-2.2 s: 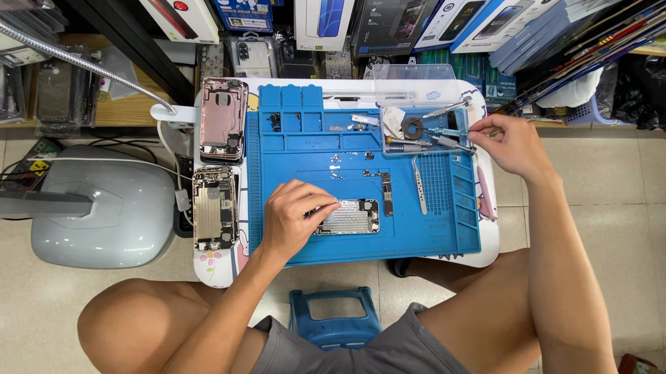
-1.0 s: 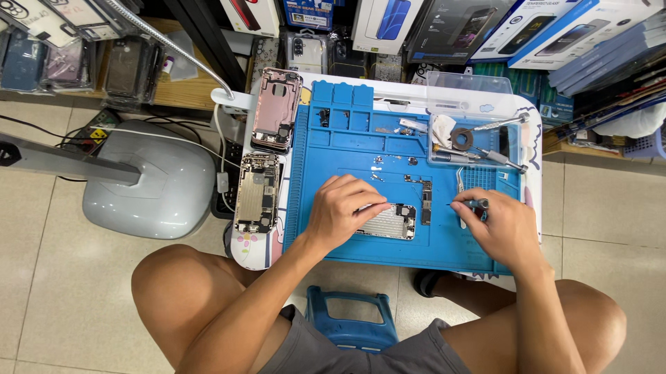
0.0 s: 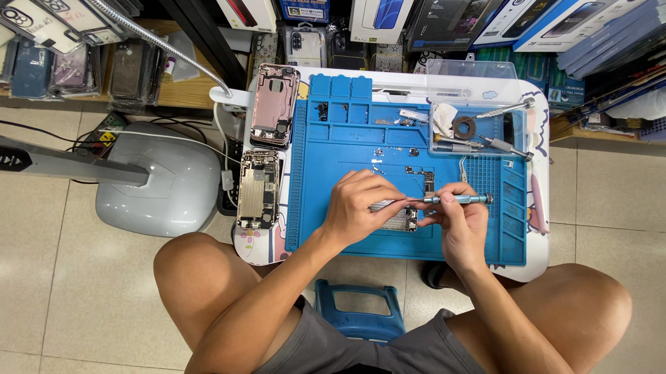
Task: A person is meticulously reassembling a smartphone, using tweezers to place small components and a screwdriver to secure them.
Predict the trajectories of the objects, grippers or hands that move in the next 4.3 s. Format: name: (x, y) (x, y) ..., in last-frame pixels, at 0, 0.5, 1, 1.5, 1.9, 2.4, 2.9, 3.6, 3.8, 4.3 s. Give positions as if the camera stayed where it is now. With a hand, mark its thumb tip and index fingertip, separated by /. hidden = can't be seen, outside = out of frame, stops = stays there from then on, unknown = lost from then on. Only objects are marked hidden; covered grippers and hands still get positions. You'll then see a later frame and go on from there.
right hand: (446, 194)/(438, 196) (432, 197)/(429, 198) (432, 198)/(428, 200) (430, 199)/(426, 201) (429, 199)/(426, 201) (428, 196)/(423, 200) (431, 195)/(426, 199) (430, 202)/(429, 203) stops

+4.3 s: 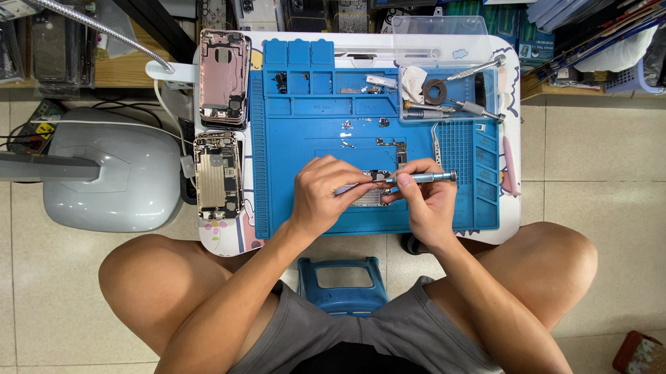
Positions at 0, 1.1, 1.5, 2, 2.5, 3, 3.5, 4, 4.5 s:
blue precision screwdriver: (418, 179) (394, 169) (378, 167) (376, 167) (374, 169) (372, 168) (369, 169) (360, 170) (359, 164)
open silver phone chassis: (364, 194) (351, 190) (349, 191) (351, 190) stops
left hand: (372, 179)/(371, 180) (348, 200)/(344, 187) (349, 199)/(347, 183) stops
right hand: (401, 174)/(399, 176) (374, 166)/(380, 167) (362, 162)/(366, 168) (359, 163)/(365, 170) (356, 165)/(362, 171) (354, 167)/(361, 170) (354, 169)/(360, 169) (346, 170)/(352, 170) (347, 170)/(344, 143)

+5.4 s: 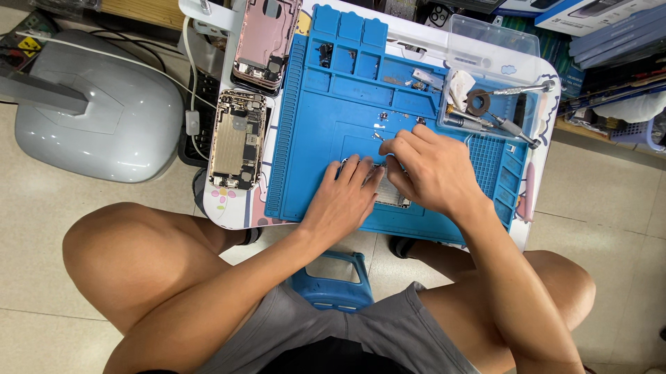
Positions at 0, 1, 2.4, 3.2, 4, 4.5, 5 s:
blue precision screwdriver: (386, 160) hidden hidden hidden hidden hidden (521, 180)
right hand: (387, 152)/(388, 154) (392, 151)/(389, 150) (389, 151)/(389, 150) (389, 153)/(389, 150) (389, 154)/(385, 151) (406, 156)/(402, 147) (513, 180)/(520, 168)

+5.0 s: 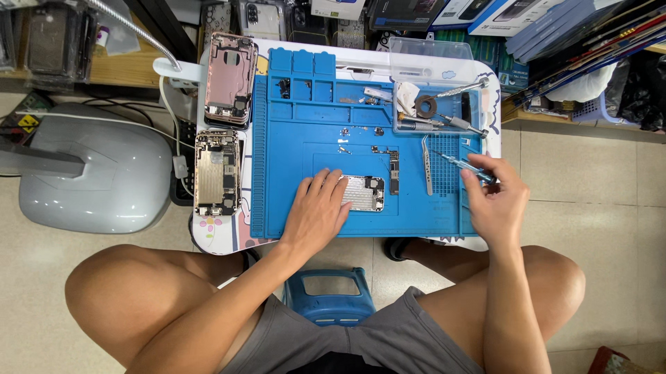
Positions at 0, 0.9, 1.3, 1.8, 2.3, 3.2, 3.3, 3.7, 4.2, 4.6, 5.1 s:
blue precision screwdriver: (470, 168) (470, 112) (463, 112) (469, 112) stops
curved metal tweezers: (428, 166) (428, 166) (428, 166) (428, 166) (431, 171) hidden hidden hidden hidden (438, 164) (444, 168)
phone logic board: (393, 170) (393, 170) (393, 170) (393, 170) (393, 170) (395, 171) (395, 171) (394, 171) (398, 174) (403, 191) (383, 197)
left hand: (351, 203)/(346, 182) (354, 205)/(350, 184) (353, 206)/(349, 184) (341, 210)/(342, 178) (329, 212)/(335, 176) (325, 211)/(325, 177) (327, 214)/(326, 176) (330, 209)/(332, 177) (342, 202)/(338, 173) (356, 196)/(358, 188) (377, 204)/(387, 215)
right hand: (465, 170)/(467, 158) (472, 116)/(470, 110) (477, 116)/(470, 109) (438, 160)/(440, 159) (432, 176)/(438, 174) (399, 186)/(398, 154) (398, 186)/(397, 154) (397, 185)/(397, 152) (401, 186)/(404, 154) (414, 187)/(409, 189) (395, 192)/(392, 186)

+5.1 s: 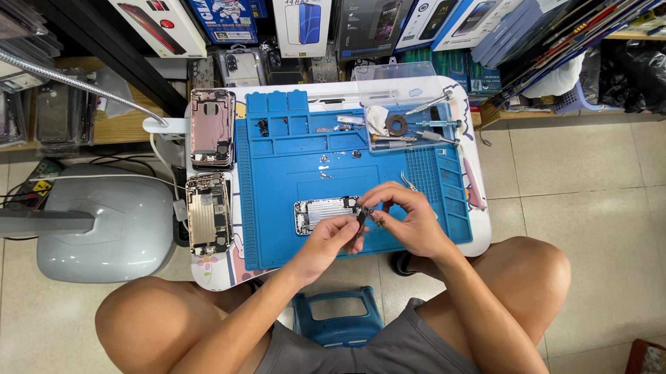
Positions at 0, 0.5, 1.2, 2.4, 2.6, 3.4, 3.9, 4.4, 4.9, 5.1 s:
curved metal tweezers: (408, 182) (408, 179) (399, 164) (326, 234) (313, 236) (355, 192) (361, 193) (354, 195) stops
phone logic board: (363, 215) (338, 201) (287, 173) (282, 173) (278, 184) (315, 187) (334, 184) (333, 187) (339, 188) (339, 186)
left hand: (357, 222)/(368, 232) (353, 210)/(350, 201) (301, 173)/(300, 165) (290, 179)/(291, 175) (283, 192)/(284, 190) (327, 197)/(325, 188) (353, 194)/(350, 186) (348, 197)/(347, 188) (342, 196)/(352, 193) (338, 197)/(351, 197)
right hand: (369, 210)/(365, 205) (411, 188)/(419, 187) (408, 163)/(402, 160) (322, 232)/(317, 220) (307, 236)/(299, 219) (359, 198)/(351, 190) (364, 196)/(360, 189) (357, 196)/(351, 192) stops

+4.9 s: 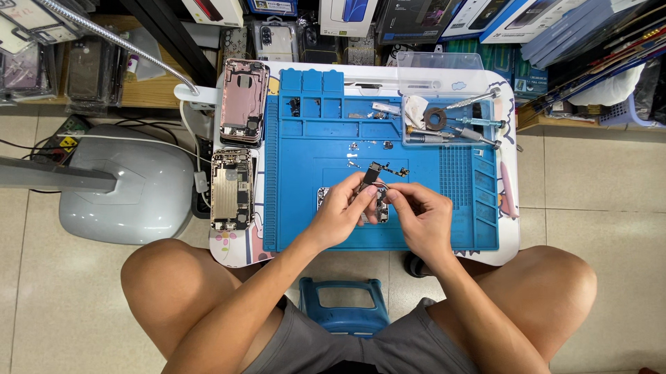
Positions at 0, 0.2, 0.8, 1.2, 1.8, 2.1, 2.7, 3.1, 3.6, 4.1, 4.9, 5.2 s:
left hand: (373, 188)/(384, 186) (369, 188)/(381, 189) (368, 185)/(380, 190) (368, 186)/(378, 192) (369, 186)/(378, 196) (368, 186)/(377, 197) (368, 186)/(373, 201) (368, 185)/(369, 204) (370, 184)/(366, 207) (363, 179)/(362, 205) (366, 183)/(365, 207) (365, 184)/(362, 209)
right hand: (391, 188)/(385, 186) (390, 189)/(382, 187) (390, 188)/(383, 187) (389, 189)/(382, 185) (391, 187)/(385, 182) (391, 187)/(386, 184) (388, 189)/(383, 191) (388, 190)/(383, 190) (387, 189)/(383, 193) (387, 192)/(385, 186) (386, 194)/(378, 197) (385, 194)/(377, 202)

